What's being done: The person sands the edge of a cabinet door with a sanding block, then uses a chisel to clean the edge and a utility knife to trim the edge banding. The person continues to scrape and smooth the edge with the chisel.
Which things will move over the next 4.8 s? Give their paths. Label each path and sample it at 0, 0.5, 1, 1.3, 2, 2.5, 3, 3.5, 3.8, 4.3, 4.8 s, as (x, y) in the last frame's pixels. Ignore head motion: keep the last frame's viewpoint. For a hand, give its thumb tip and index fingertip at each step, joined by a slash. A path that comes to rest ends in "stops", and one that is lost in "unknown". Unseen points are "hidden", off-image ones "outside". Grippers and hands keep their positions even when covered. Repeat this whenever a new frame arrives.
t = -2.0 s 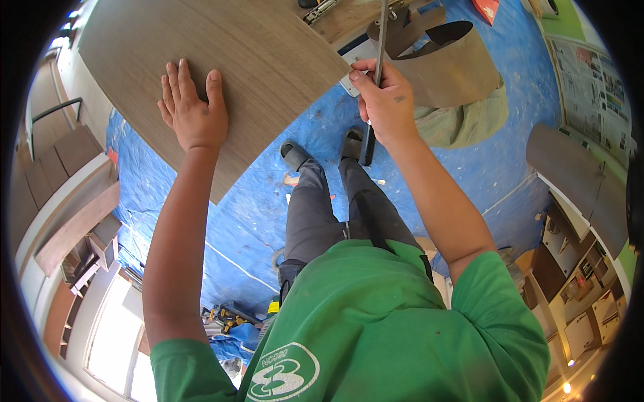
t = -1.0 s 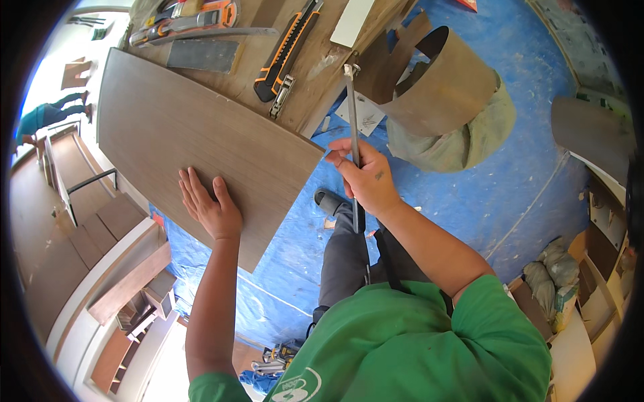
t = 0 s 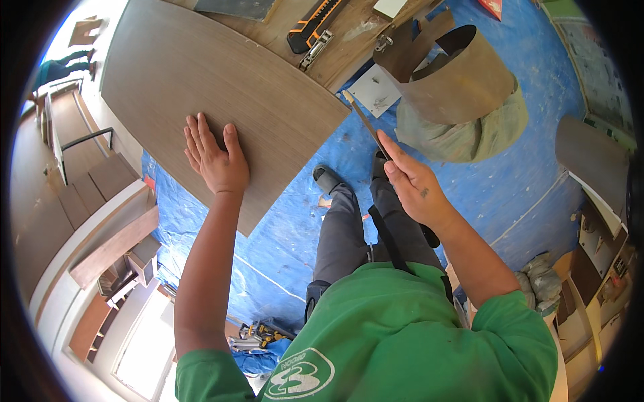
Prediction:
flat metal file with black handle: (391, 163) (384, 149) (383, 153) (385, 159) (387, 157) (399, 156) (387, 153) (380, 148) (384, 133) (379, 136) (396, 133)
right hand: (387, 168)/(380, 135) (381, 150)/(372, 118) (377, 150)/(368, 122) (382, 161)/(372, 132) (382, 155)/(369, 126) (390, 153)/(383, 122) (380, 150)/(366, 121) (373, 147)/(361, 115) (362, 130)/(366, 97) (352, 134)/(346, 107) (385, 124)/(371, 121)

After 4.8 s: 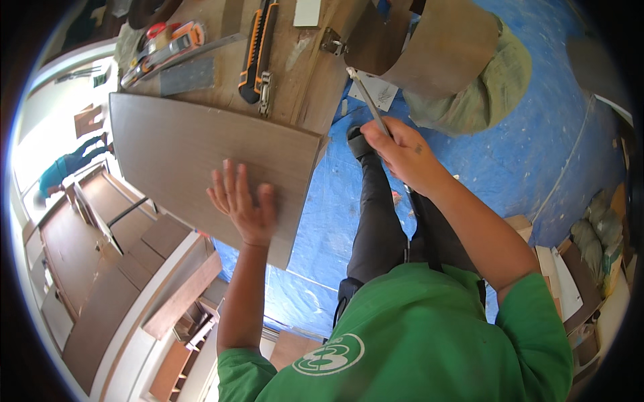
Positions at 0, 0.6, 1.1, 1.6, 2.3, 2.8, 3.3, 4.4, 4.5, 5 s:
flat metal file with black handle: (387, 135) (394, 142) (358, 157) (364, 160) (349, 148) (352, 151) (354, 152) (357, 167) (352, 155) (350, 153)
left hand: (266, 183)/(238, 163) (320, 154)/(323, 135) (246, 60)/(221, 43) (250, 61)/(228, 40) (255, 56)/(227, 38) (245, 58)/(220, 42) (240, 59)/(217, 43) (234, 60)/(215, 42) stops
right hand: (370, 131)/(360, 131) (387, 143)/(380, 125) (366, 170)/(340, 133) (373, 175)/(348, 135) (357, 167)/(331, 129) (354, 165)/(331, 128) (355, 168)/(336, 127) (359, 179)/(338, 141) (354, 172)/(334, 136) (352, 170)/(331, 134)

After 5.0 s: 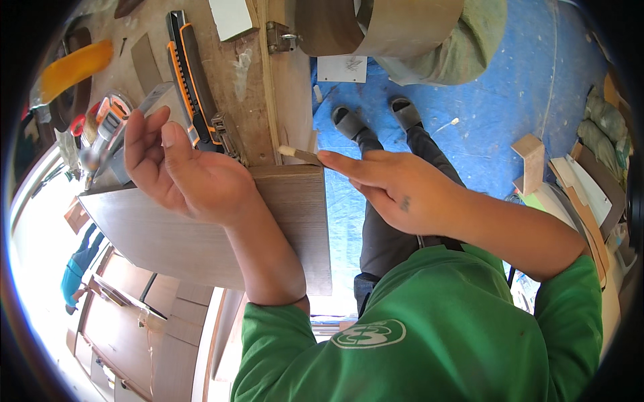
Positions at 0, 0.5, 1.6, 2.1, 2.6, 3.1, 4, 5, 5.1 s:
flat metal file with black handle: (354, 170) (419, 138) (371, 170) (351, 170) (366, 172) (362, 171) (373, 182) (348, 166) (353, 158)
left hand: (163, 133)/(132, 120) (314, 182)/(303, 161) (321, 208)/(314, 204) (322, 206)/(314, 205) (322, 201)/(311, 201) (325, 185)/(303, 204) (322, 186)/(297, 202) (321, 187)/(294, 198) (321, 186)/(294, 186)
right hand: (364, 187)/(324, 158) (415, 145)/(390, 111) (366, 177)/(334, 147) (353, 179)/(314, 153) (371, 180)/(330, 153) (371, 180)/(327, 151) (380, 190)/(336, 159) (353, 178)/(311, 151) (358, 173)/(319, 143)

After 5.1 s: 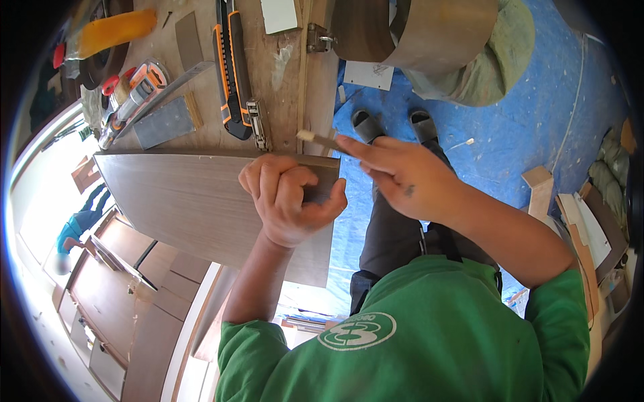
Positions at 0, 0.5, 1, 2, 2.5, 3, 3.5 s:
flat metal file with black handle: (370, 158) (407, 141) (404, 142) (367, 163) (374, 172) (403, 161) (391, 169)
left hand: (337, 179)/(313, 174) (344, 175)/(338, 157) (345, 176)/(338, 168) (344, 174)/(311, 172) (345, 174)/(312, 172) (344, 174)/(317, 166) (340, 174)/(338, 161)
right hand: (372, 172)/(342, 139) (405, 150)/(387, 113) (394, 146)/(382, 127) (363, 170)/(337, 149) (369, 176)/(346, 154) (396, 169)/(380, 142) (394, 176)/(364, 141)

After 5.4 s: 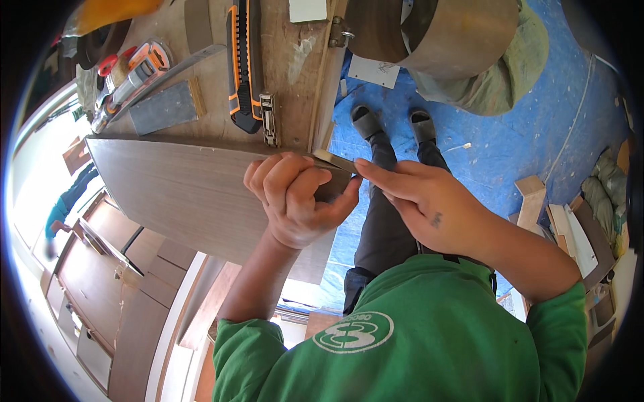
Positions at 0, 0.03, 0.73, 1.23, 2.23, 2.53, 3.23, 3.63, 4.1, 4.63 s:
flat metal file with black handle: (385, 182) (391, 182) (385, 179) (421, 155) (399, 184) (386, 166) (374, 161) (374, 164) (399, 155) (425, 146)
left hand: (353, 174)/(327, 173) (353, 174)/(327, 173) (349, 171)/(325, 169) (347, 170)/(337, 156) (349, 168)/(326, 155) (349, 168)/(324, 153) (348, 167)/(326, 152) (348, 167)/(324, 154) (347, 169)/(337, 155) (344, 169)/(348, 159)
right hand: (399, 196)/(356, 161) (404, 201)/(362, 165) (399, 197)/(357, 157) (425, 170)/(402, 127) (401, 197)/(375, 156) (394, 178)/(362, 144) (382, 173)/(349, 142) (383, 178)/(350, 142) (403, 163)/(383, 128) (416, 150)/(407, 136)

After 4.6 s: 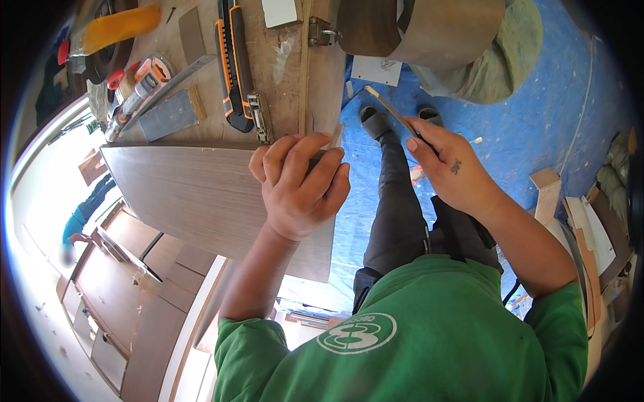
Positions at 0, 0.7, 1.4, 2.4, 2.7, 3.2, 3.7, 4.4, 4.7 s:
flat metal file with black handle: (420, 139) (374, 136) (374, 137) (423, 150) (447, 182) (402, 167) (366, 152) (391, 155) (380, 141)
left hand: (338, 167)/(340, 156) (341, 165)/(318, 151) (342, 165)/(322, 154) (344, 166)/(344, 157) (336, 149)/(332, 143) (241, 168)/(210, 159) (242, 165)/(209, 156) (241, 162)/(207, 151) unknown
right hand: (410, 143)/(401, 131) (346, 155)/(356, 160) (348, 156)/(355, 159) (400, 136)/(404, 142) (438, 162)/(427, 176) (399, 173)/(378, 140) (364, 154)/(334, 129) (386, 156)/(366, 130) (366, 139)/(344, 106)

